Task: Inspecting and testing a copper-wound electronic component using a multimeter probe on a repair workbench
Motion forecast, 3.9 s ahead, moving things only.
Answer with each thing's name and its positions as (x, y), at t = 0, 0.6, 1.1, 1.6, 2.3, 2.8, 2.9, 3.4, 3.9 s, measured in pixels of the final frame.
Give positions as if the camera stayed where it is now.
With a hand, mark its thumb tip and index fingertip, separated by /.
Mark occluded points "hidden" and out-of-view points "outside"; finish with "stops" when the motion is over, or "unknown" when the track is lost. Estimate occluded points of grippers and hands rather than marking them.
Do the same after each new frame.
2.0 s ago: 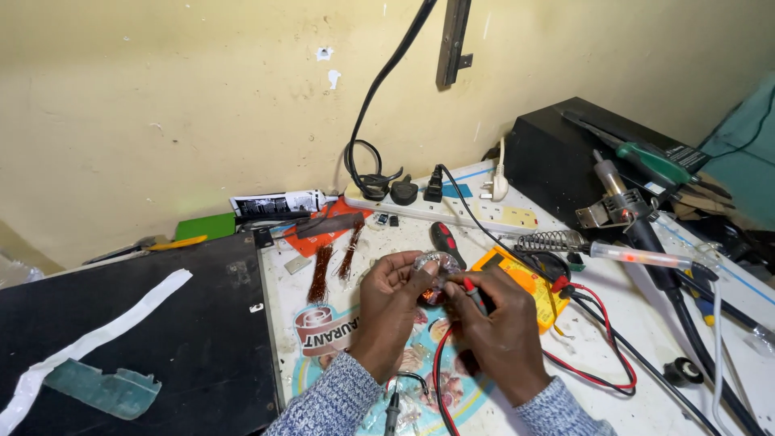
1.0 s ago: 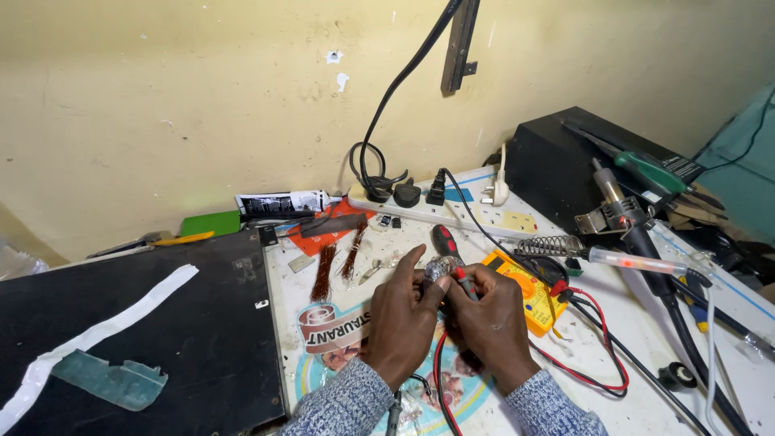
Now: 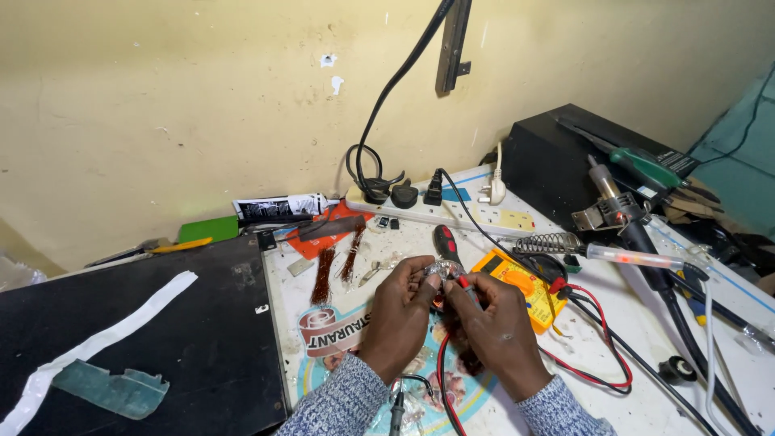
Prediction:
copper-wound toroidal coil: (441, 275) (446, 280) (443, 290) (439, 279) (417, 281) (407, 296) (403, 297) (419, 291) (433, 294)
red multimeter probe: (470, 292) (486, 287) (531, 278) (488, 285) (473, 294) (455, 310) (450, 310) (472, 308) (490, 285)
left hand: (434, 275)/(439, 262) (441, 283)/(446, 258) (426, 269)/(428, 249) (429, 261)/(426, 242) (415, 243)/(413, 245) (372, 231)/(430, 264) (362, 229)/(423, 264) (381, 233)/(431, 275) (411, 236)/(444, 289)
right hand: (447, 283)/(449, 304) (452, 286)/(461, 295) (489, 273)/(488, 272) (450, 282)/(454, 275) (436, 291)/(434, 269) (447, 300)/(429, 289) (440, 305)/(423, 290) (429, 303)/(432, 279) (453, 281)/(451, 279)

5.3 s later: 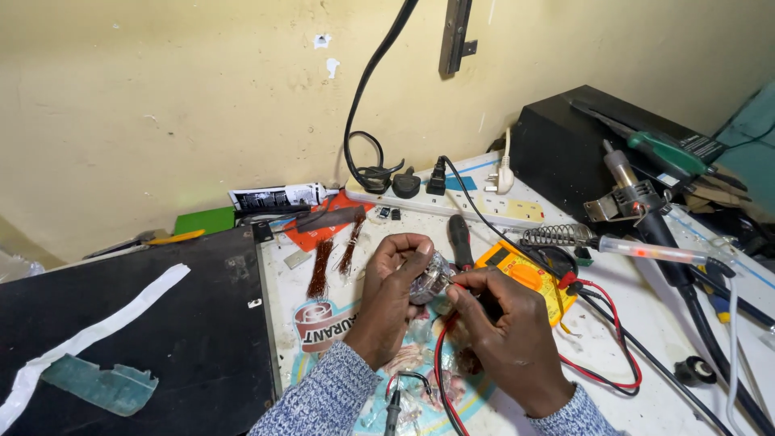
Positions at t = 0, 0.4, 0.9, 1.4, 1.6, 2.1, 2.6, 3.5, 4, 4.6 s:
copper-wound toroidal coil: (430, 279) (409, 279) (404, 278) (406, 279) (408, 279) (407, 279) (410, 284) (405, 279) (404, 279) (410, 282)
red multimeter probe: (477, 297) (458, 311) (452, 324) (455, 325) (454, 324) (442, 323) (439, 308) (443, 323) stops
left hand: (429, 244)/(424, 244) (415, 233)/(403, 252) (403, 237)/(392, 254) (403, 239)/(392, 254) (403, 237)/(392, 254) (397, 246)/(397, 255) (403, 248)/(399, 259) (399, 242)/(389, 258) (395, 247)/(392, 253) (390, 250)/(396, 256)
right hand: (453, 291)/(451, 287) (436, 306)/(430, 278) (426, 317)/(426, 315) (430, 314)/(433, 327) (431, 315)/(432, 326) (425, 316)/(429, 318) (429, 300)/(430, 298) (423, 310)/(425, 324) stops

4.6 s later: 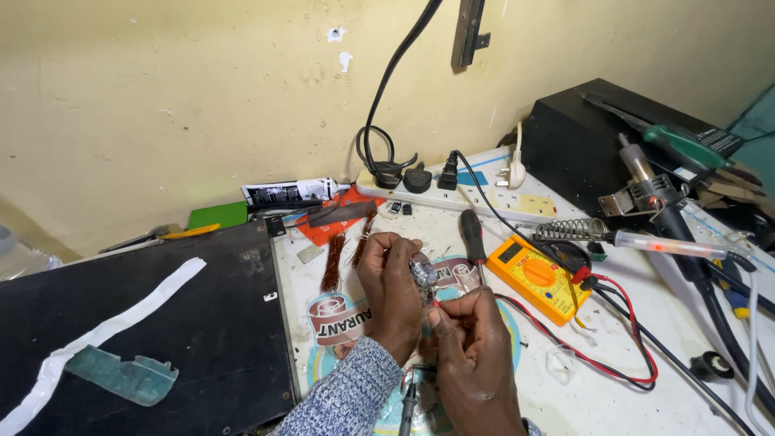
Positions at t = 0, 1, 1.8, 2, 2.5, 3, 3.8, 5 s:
copper-wound toroidal coil: (421, 276) (426, 279) (414, 289) (417, 288) (421, 285) (450, 270) (431, 284) (418, 273)
red multimeter probe: (452, 321) (462, 312) (474, 284) (480, 284) (479, 310) (514, 278) (486, 293) (456, 311)
left hand: (401, 244)/(407, 251) (413, 244)/(409, 253) (418, 247)/(411, 268) (419, 245)/(416, 268) (427, 246)/(414, 259) (447, 258)/(439, 235) (446, 240)/(431, 264) (409, 217)/(413, 248)
right hand: (436, 309)/(440, 318) (444, 303)/(440, 292) (451, 288)/(453, 289) (454, 288)/(443, 288) (434, 307)/(440, 304) (476, 265)/(480, 281) (460, 289)/(438, 296) (439, 303)/(435, 302)

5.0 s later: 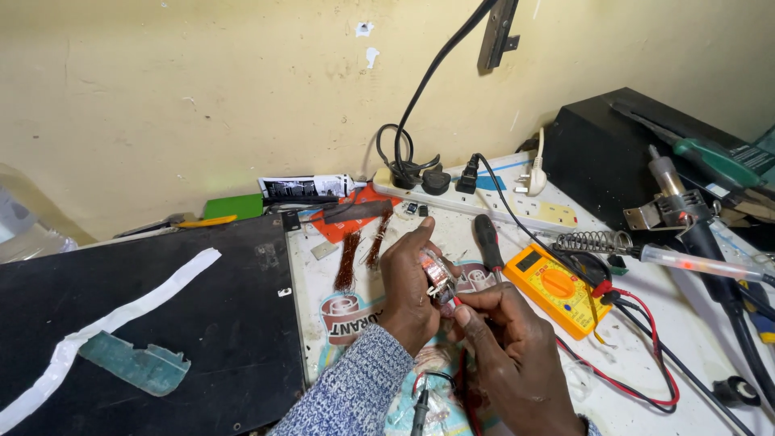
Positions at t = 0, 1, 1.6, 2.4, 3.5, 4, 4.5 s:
left hand: (431, 219)/(434, 251) (435, 236)/(408, 264) (425, 230)/(421, 256) (431, 238)/(409, 268) (421, 229)/(411, 262) stops

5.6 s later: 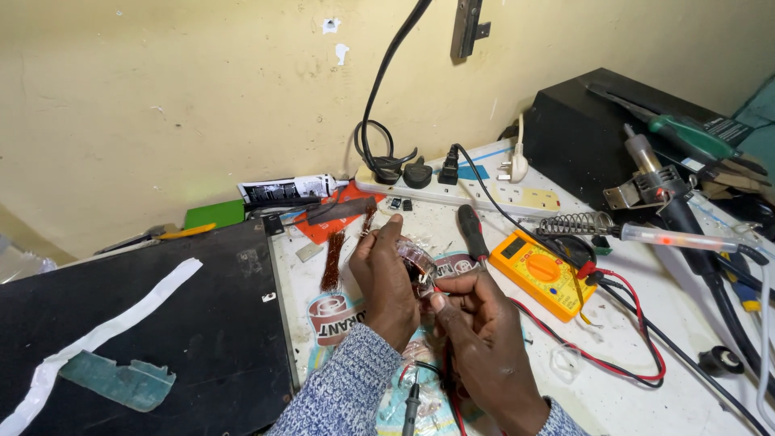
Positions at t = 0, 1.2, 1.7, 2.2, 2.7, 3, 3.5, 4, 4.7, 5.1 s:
copper-wound toroidal coil: (417, 264) (436, 267) (446, 274) (444, 280) (445, 278) (434, 274) (420, 277) (417, 275) (419, 273) (421, 270)
red multimeter probe: (454, 305) (482, 279) (496, 271) (519, 261) (512, 277) (505, 273) (461, 311) (463, 313) (461, 312) (454, 303)
left hand: (397, 219)/(391, 247) (419, 227)/(420, 247) (431, 232)/(428, 247) (434, 238)/(434, 247) (432, 236)/(429, 250) (423, 220)/(397, 262) (411, 220)/(387, 261) (407, 220)/(384, 260) (408, 220)/(386, 261) (413, 225)/(387, 262)
right hand: (437, 297)/(434, 294) (453, 271)/(459, 265) (473, 265)/(475, 276) (482, 262)/(487, 274) (476, 268)/(479, 279) (509, 278)/(466, 268) (457, 313)/(450, 309) (458, 312)/(454, 316) (458, 309)/(454, 310) (453, 302)/(444, 294)

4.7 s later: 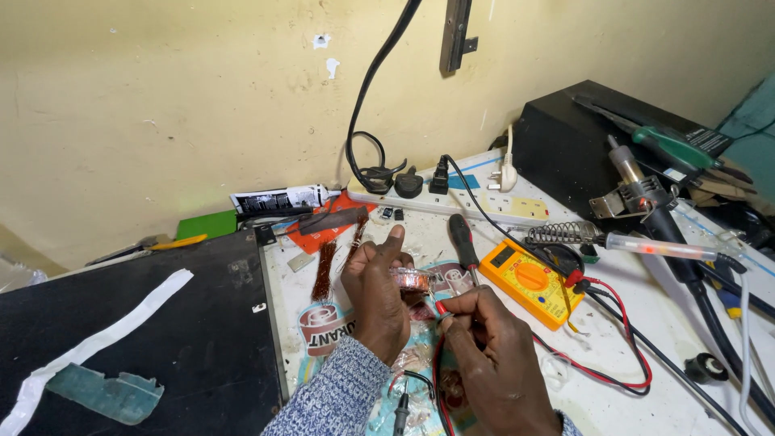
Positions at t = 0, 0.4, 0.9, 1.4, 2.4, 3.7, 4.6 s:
copper-wound toroidal coil: (411, 283) (413, 280) (424, 283) (419, 280) (424, 300) (422, 297) (421, 293)
red multimeter probe: (452, 322) (444, 313) (450, 307) (445, 303) (474, 317) (456, 321) (471, 289)
left hand: (400, 230)/(378, 272) (404, 235)/(379, 272) (414, 245)/(393, 274) (409, 254)/(389, 274) (410, 258)/(391, 277) (417, 251)/(389, 278) (422, 249)/(391, 273)
right hand: (448, 319)/(445, 320) (443, 312)/(435, 304) (447, 309)/(450, 298) (444, 305)/(441, 292) (476, 320)/(448, 297) (445, 297)/(448, 296) (430, 286)/(432, 290)

